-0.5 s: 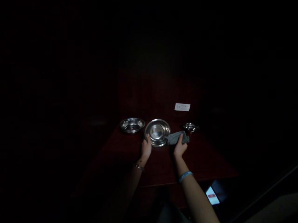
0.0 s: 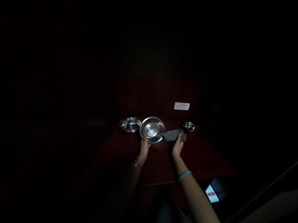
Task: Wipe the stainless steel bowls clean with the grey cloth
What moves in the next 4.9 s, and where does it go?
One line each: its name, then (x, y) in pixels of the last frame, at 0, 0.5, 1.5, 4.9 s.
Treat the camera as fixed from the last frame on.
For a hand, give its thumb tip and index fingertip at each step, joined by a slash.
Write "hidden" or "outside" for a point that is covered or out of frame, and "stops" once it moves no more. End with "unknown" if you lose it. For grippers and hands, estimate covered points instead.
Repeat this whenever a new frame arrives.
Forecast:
deep stainless steel bowl: (152, 130) (154, 129) (158, 132) (158, 132)
grey cloth: (175, 135) (166, 140) stops
left hand: (146, 135)/(147, 133) (147, 135)/(149, 133) (151, 135)/(151, 131) (155, 138)/(151, 134)
right hand: (181, 135)/(174, 137) (172, 134)/(166, 140) (168, 135)/(163, 141) (166, 136)/(164, 134)

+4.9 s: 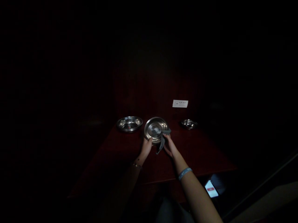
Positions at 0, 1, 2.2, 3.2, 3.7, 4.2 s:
deep stainless steel bowl: (156, 130) (162, 133) (162, 131) (158, 129) stops
left hand: (154, 137)/(150, 132) (154, 137)/(154, 140) (157, 138)/(155, 134) (155, 138)/(155, 135) (155, 139)/(154, 136) (154, 139)/(152, 136)
right hand: (164, 134)/(163, 132) (168, 133)/(169, 133) (169, 134)/(168, 135) (163, 135)/(160, 136) (162, 136)/(160, 138) (165, 135)/(163, 136)

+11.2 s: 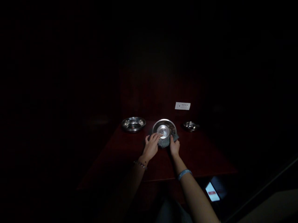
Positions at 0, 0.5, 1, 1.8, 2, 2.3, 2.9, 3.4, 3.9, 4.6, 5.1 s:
deep stainless steel bowl: (164, 131) (162, 130) (159, 130) (158, 128) (158, 130) (160, 131) (155, 134) (155, 138) (155, 139) stops
grey cloth: (166, 141) (166, 141) (167, 140) (168, 139) (168, 141) (170, 140) (170, 140) (172, 139) (166, 142) (160, 141) (157, 141)
left hand: (155, 145)/(163, 137) (156, 144)/(162, 143) (158, 142)/(163, 140) (151, 131)/(157, 130) (152, 132)/(157, 133) (153, 133)/(157, 133) (143, 132)/(147, 130) (143, 135)/(146, 133) (145, 135)/(148, 134) (147, 135)/(150, 135) (147, 136)/(149, 137)

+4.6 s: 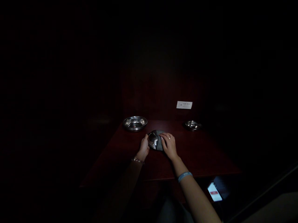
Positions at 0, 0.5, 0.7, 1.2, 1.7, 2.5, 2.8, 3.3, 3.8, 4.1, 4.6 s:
grey cloth: (161, 140) (158, 140) (158, 138) (157, 134) (162, 135) (162, 144) (159, 139) (159, 136) (160, 134) (163, 136) (163, 137)
right hand: (162, 139)/(158, 135) (152, 147)/(146, 138) (151, 143)/(147, 135) (150, 132)/(147, 132) (161, 131)/(159, 129) (154, 146)/(155, 136) (149, 144)/(144, 137) (146, 136)/(143, 134) (152, 129)/(151, 129) (157, 130)/(155, 129) (164, 134)/(160, 130)

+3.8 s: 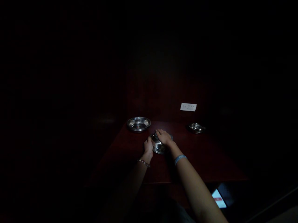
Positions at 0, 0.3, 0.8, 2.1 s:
deep stainless steel bowl: (160, 142) (160, 143) (160, 143) (159, 134)
right hand: (155, 130)/(154, 130) (160, 132)/(159, 131) (167, 136)/(163, 132) (158, 146)/(155, 133)

